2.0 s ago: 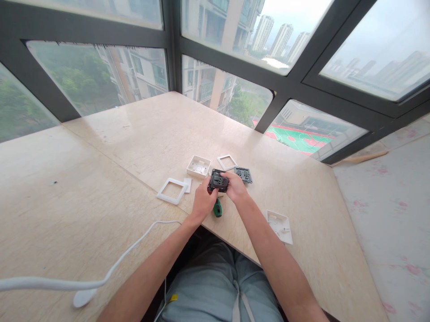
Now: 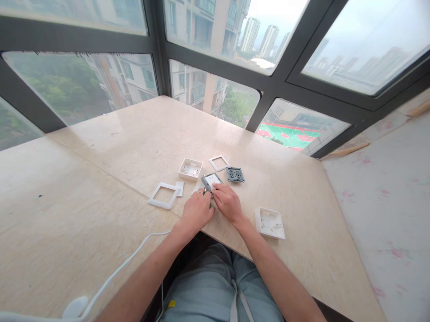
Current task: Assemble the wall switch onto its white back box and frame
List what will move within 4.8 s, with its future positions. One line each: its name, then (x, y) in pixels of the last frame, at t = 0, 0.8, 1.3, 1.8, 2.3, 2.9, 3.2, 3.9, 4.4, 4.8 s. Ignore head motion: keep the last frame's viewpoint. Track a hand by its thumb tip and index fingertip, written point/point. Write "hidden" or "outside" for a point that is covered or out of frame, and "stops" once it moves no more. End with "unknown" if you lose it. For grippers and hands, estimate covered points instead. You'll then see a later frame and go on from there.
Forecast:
grey switch mechanism plate: (234, 174) (234, 174) (234, 174) (234, 174) (234, 174) (234, 174) (234, 174) (235, 169) (225, 166) (223, 169)
white square back box: (270, 223) (269, 222) (243, 205) (226, 193) (226, 188) (230, 192) stops
green-handled screwdriver: (205, 192) (204, 195) (200, 188) (206, 184) (230, 199) (256, 212) (262, 209) (248, 196) (236, 189) (235, 188)
left hand: (211, 206)/(210, 200) (202, 200)/(202, 191) (199, 191)/(198, 182) (204, 190)/(205, 183) (226, 208)/(230, 203) (253, 220)/(256, 217) (259, 217)/(261, 211) (242, 182)/(245, 180) (233, 176)/(235, 174) (266, 220)/(274, 220)
right hand: (215, 193)/(207, 192) (264, 237)/(270, 209) (237, 217)/(245, 191) (219, 203)/(230, 184) (224, 202)/(234, 182) (262, 210)/(256, 207) (262, 211)/(256, 206) (247, 199)/(247, 188) (237, 195)/(236, 184) (260, 206)/(256, 199)

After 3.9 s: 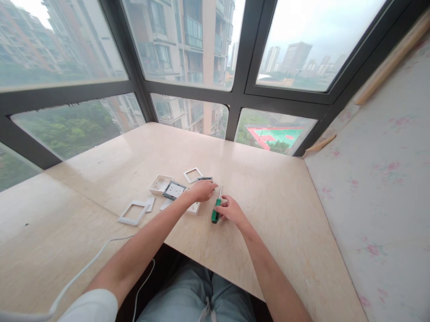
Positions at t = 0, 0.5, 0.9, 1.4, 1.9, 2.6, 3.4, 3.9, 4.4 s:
grey switch mechanism plate: (205, 180) (194, 178) stops
green-handled screwdriver: (218, 205) (204, 199) stops
left hand: (212, 191)/(217, 189) (199, 186)/(204, 185) (224, 228)/(233, 227) (231, 231)/(236, 231) (228, 227)/(233, 226) stops
right hand: (216, 208)/(219, 197) (204, 205)/(206, 194) (223, 213)/(222, 207) (265, 233)/(263, 230) (263, 233)/(261, 230) (267, 233)/(264, 229) stops

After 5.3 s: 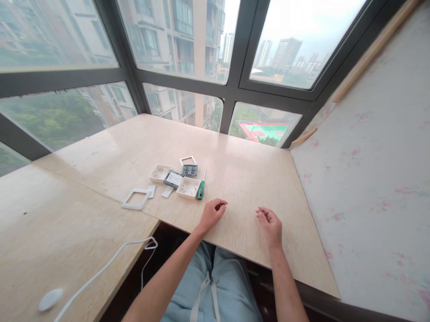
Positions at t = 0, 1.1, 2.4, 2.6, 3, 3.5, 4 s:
white square back box: (189, 188) (189, 188) (189, 188) (188, 187) (188, 188) (189, 189) (231, 202)
left hand: (223, 206)/(227, 206) (222, 209)/(226, 209) (192, 199)/(174, 189) (194, 197)/(175, 186) (195, 196)/(175, 187) (196, 199)/(177, 189) (237, 216)/(220, 199)

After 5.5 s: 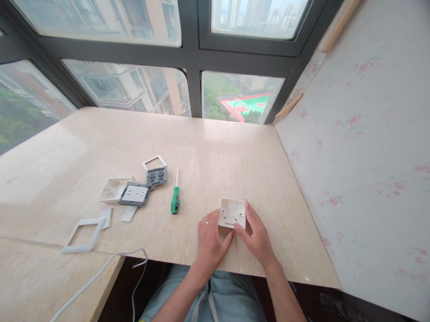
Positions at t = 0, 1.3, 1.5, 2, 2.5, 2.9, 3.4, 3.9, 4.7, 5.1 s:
grey switch mechanism plate: (157, 176) (157, 176) (157, 176) (157, 176) (157, 176) (157, 176) (157, 176) (157, 175) (232, 198) (237, 209)
left hand: (230, 229)/(221, 211) (226, 230)/(222, 210) (227, 233)/(222, 213) (228, 239)/(223, 216) (227, 245)/(223, 220) (225, 248)/(224, 223) (224, 251)/(224, 228) (225, 251)/(223, 226) (223, 245)/(222, 224) (221, 241)/(218, 221)
right hand: (237, 224)/(245, 201) (240, 221)/(236, 212) (240, 221)/(238, 210) (240, 221)/(239, 210) (248, 216)/(246, 209) (216, 196)/(214, 194) (159, 185)/(160, 173) (162, 188)/(154, 163) (232, 212)/(240, 183) (239, 224)/(244, 193)

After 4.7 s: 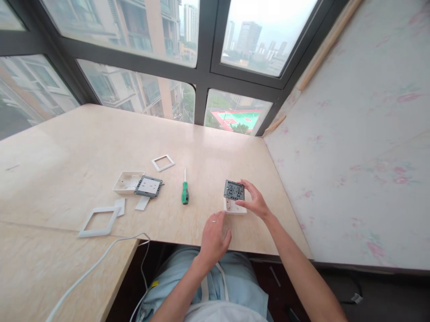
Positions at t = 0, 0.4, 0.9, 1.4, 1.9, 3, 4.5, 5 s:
grey switch mechanism plate: (234, 191) (238, 200) (237, 202) (237, 202) (238, 203) stops
left hand: (227, 229)/(226, 212) (225, 225)/(223, 210) (232, 213)/(226, 190) (234, 213)/(227, 192) (235, 214)/(229, 191) (236, 219)/(229, 191) (153, 205)/(153, 196) (157, 206)/(158, 203)
right hand: (236, 202)/(240, 180) (241, 211)/(244, 187) (240, 214)/(238, 192) (240, 213)/(239, 194) (240, 216)/(240, 194) (244, 215)/(244, 194) (251, 201)/(247, 196) (251, 202)/(246, 196)

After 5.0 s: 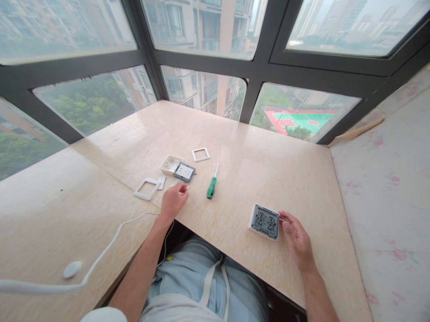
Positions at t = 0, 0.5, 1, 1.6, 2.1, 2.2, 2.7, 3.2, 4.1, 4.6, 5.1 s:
grey switch mechanism plate: (265, 221) (265, 221) (267, 220) (273, 224) (273, 225) (274, 226) (275, 226) (272, 224) (267, 219) stops
white square back box: (263, 224) (263, 224) (266, 223) (271, 228) (272, 229) (273, 229) (274, 230) (271, 227) (265, 222) stops
small metal screw: (189, 188) (221, 192) (270, 208) hidden hidden hidden hidden hidden hidden hidden hidden
left hand: (186, 191)/(187, 188) (217, 192)/(215, 189) (268, 209)/(270, 208) (277, 217)/(282, 221) (277, 219)/(282, 224) (278, 220)/(282, 225) (275, 222)/(279, 228) (277, 228)/(284, 225) (264, 233)/(263, 204) stops
right hand: (284, 222)/(280, 213) (282, 225)/(280, 211) (267, 237)/(277, 209) (269, 235)/(278, 209) (269, 235)/(279, 209) (269, 235)/(278, 209) (269, 235)/(278, 210) (269, 234)/(278, 210) (279, 230)/(276, 222) (280, 225)/(275, 220) (280, 224)/(274, 221)

